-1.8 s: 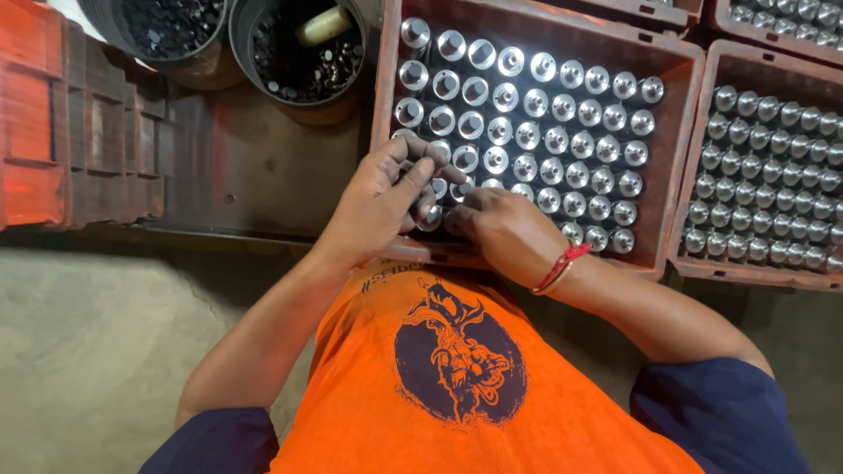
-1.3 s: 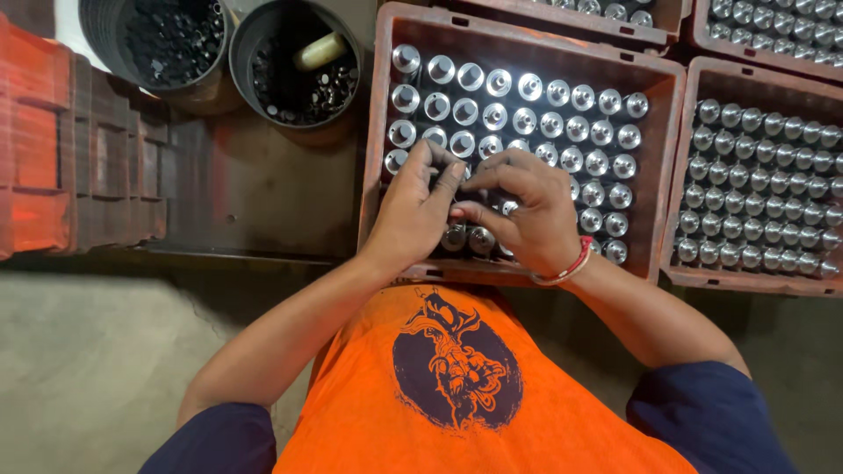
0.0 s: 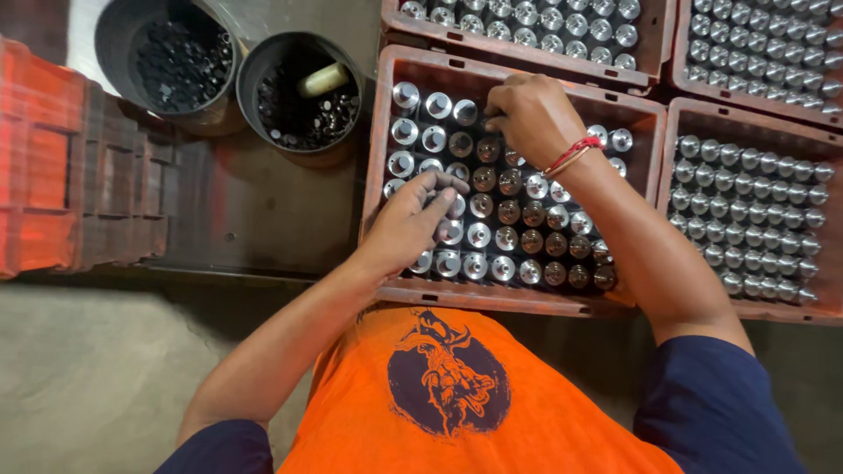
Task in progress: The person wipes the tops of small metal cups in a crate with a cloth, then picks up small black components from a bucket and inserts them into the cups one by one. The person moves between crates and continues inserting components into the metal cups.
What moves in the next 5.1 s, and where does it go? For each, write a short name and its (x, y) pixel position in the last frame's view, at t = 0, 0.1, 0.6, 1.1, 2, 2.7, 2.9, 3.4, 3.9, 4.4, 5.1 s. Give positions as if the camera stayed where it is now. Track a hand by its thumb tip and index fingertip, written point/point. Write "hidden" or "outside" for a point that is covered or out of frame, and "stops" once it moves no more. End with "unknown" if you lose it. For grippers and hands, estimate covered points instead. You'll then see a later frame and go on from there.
handful of small black components: (433, 200) (432, 194) (440, 203) (432, 202) (431, 213) (454, 219) (440, 234) (418, 227) (444, 212) (421, 218) (386, 197)
left hand: (453, 193)/(461, 190) (448, 194)/(451, 186) (458, 203)/(449, 184) (444, 200)/(454, 187) (431, 201)/(440, 189) (470, 212)/(466, 153) (449, 205)/(458, 176) (425, 211)/(435, 201) (454, 209)/(467, 187) (420, 188)/(425, 166) (387, 198)/(393, 182)
right hand: (491, 122)/(495, 112) (485, 122)/(494, 108) (469, 204)/(464, 183) (495, 156)/(486, 148) (491, 185)/(480, 176) (465, 241)/(461, 203) (482, 210)/(484, 192) (488, 214)/(489, 211) (454, 241)/(478, 191) (489, 205)/(491, 171) (516, 129)/(522, 115)

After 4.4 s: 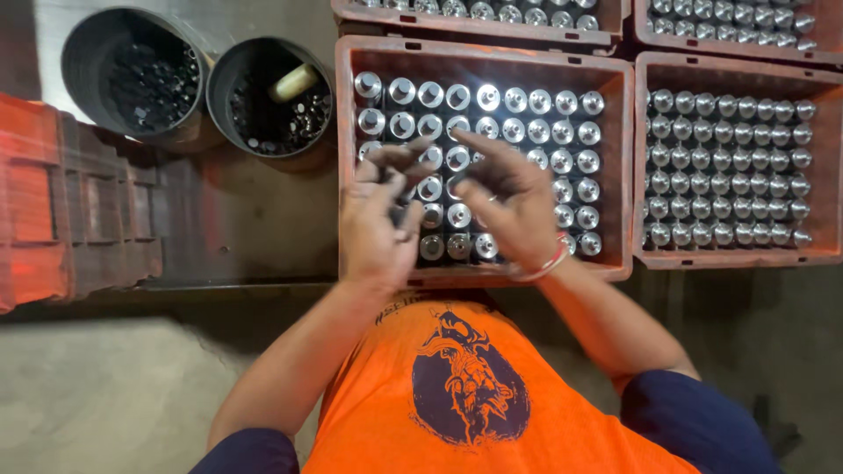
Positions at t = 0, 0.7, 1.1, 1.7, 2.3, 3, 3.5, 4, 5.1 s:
handful of small black components: (396, 204) (361, 189) (440, 136) (464, 114) (441, 95) (432, 90) (451, 116) (450, 110) (415, 165)
left hand: (391, 174)/(393, 152) (362, 190)/(366, 173) (449, 113)/(463, 135) (479, 96)/(474, 110) (466, 84)/(465, 92) (439, 90)/(451, 80) (485, 118)/(475, 122) (463, 118)/(467, 113) (461, 205)/(455, 174)
right hand: (465, 183)/(463, 149) (486, 105)/(491, 91) (474, 106)/(487, 80) (493, 127)/(495, 98) (491, 134)/(490, 130) (490, 156)/(483, 146) (482, 164)/(487, 133) (507, 178)/(505, 162) (469, 225)/(470, 205)

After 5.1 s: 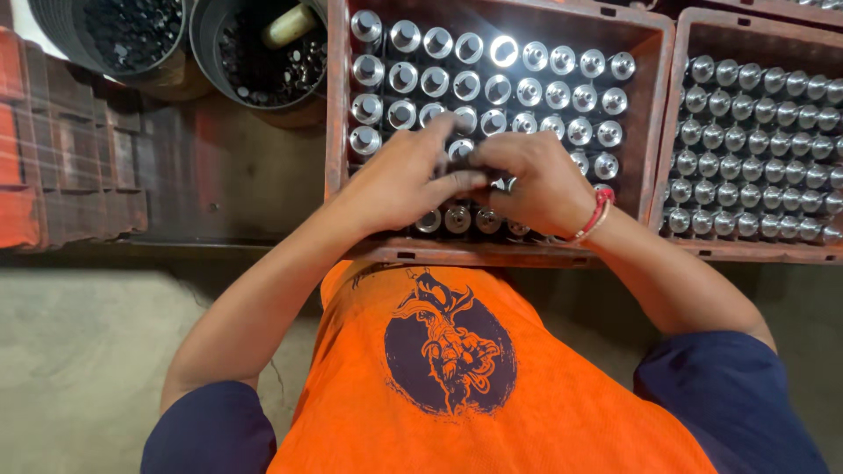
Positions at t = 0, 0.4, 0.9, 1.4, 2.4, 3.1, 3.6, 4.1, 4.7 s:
handful of small black components: (417, 124) (400, 147) (407, 152) (413, 166) (427, 168) hidden hidden hidden hidden
left hand: (465, 173)/(460, 137) (389, 150)/(418, 141) (430, 163)/(437, 143) (435, 178)/(436, 114) (437, 185)/(448, 147) (459, 185)/(464, 122) (222, 100)/(203, 78) (304, 76)/(288, 52) outside
right hand: (471, 196)/(474, 173) (467, 199)/(457, 187) (457, 195)/(459, 161) (472, 216)/(462, 190) (456, 234)/(460, 213) (496, 197)/(493, 175) (491, 191)/(492, 183) (531, 183)/(557, 170) (590, 214)/(613, 201)

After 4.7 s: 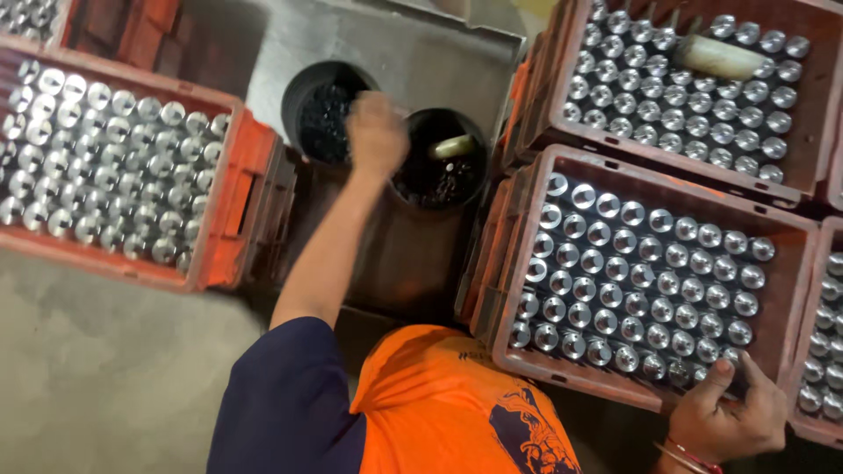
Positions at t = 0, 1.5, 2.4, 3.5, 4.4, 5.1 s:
handful of small black components: hidden hidden (420, 209) (558, 333) (590, 349) (576, 299)
left hand: (405, 109)/(394, 99) (328, 79)/(338, 86) (419, 172)/(428, 184) (579, 305)/(579, 327) (604, 367)/(597, 346) (606, 309)/(601, 307)
right hand: (717, 373)/(737, 363) (705, 361)/(725, 360) (691, 363)/(706, 347) (628, 370)/(634, 351) (627, 359)/(635, 351) (674, 228)/(681, 219)

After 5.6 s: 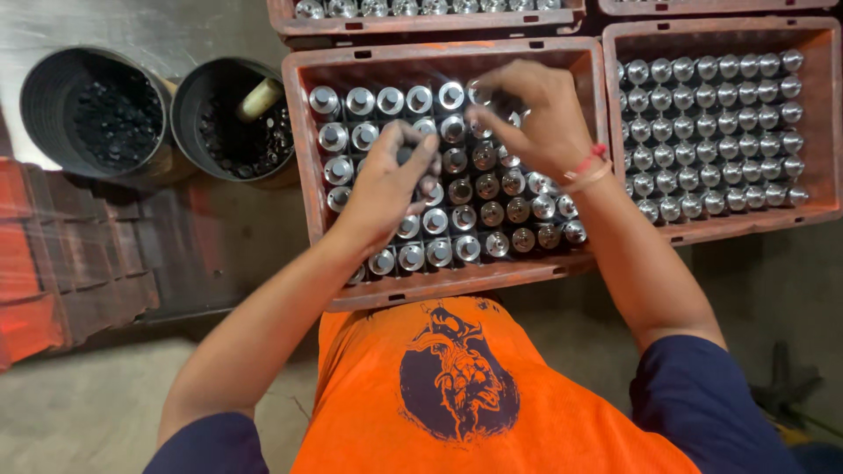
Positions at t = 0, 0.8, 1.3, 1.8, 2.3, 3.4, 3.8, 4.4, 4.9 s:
handful of small black components: (410, 158) (434, 168) (449, 170) (442, 168) (441, 154) (435, 148) (443, 145) (444, 163) (439, 146)
left hand: (435, 141)/(430, 150) (437, 132)/(452, 145) (462, 134)/(462, 169) (450, 135)/(463, 148) (458, 136)/(461, 154) (460, 153)/(462, 143) (466, 148)/(465, 142) (451, 137)/(455, 133) (462, 135)/(464, 149)
right hand: (468, 119)/(475, 95) (518, 95)/(508, 85) (487, 129)/(484, 97) (495, 128)/(492, 111) (486, 124)/(480, 114) (509, 119)/(511, 117) (497, 128)/(505, 116) (498, 155)/(496, 141) (480, 160)/(486, 144)

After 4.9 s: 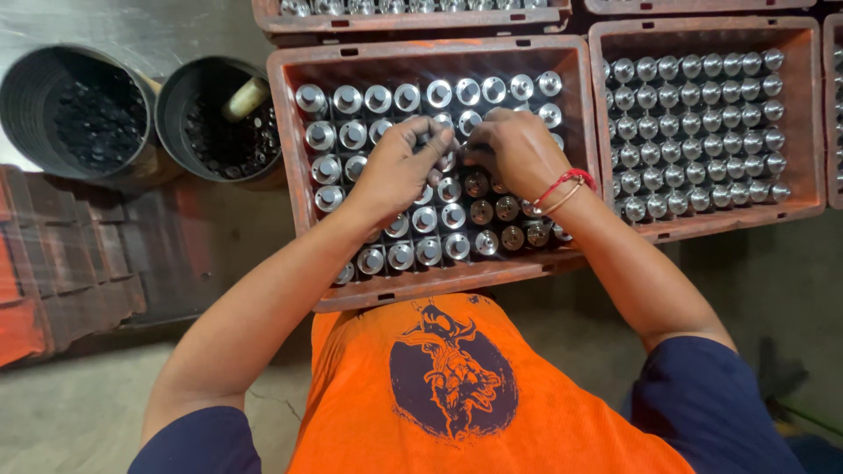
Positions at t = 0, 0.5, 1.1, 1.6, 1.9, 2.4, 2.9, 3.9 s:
handful of small black components: (427, 145) (442, 150) (438, 162) (443, 165) (443, 166) (416, 157) (429, 134) (417, 181)
left hand: (449, 133)/(452, 148) (460, 140)/(455, 148) (467, 155)/(463, 164) (474, 154)/(475, 183) (474, 161)/(472, 183) (420, 143)/(430, 136) (459, 143)/(453, 137) (435, 169)/(430, 198)
right hand: (468, 158)/(474, 142) (484, 141)/(482, 125) (501, 153)/(509, 138) (472, 176)/(478, 159) (470, 173)/(474, 154) (486, 191)/(477, 179) (463, 172)/(469, 137) (507, 193)/(502, 190)

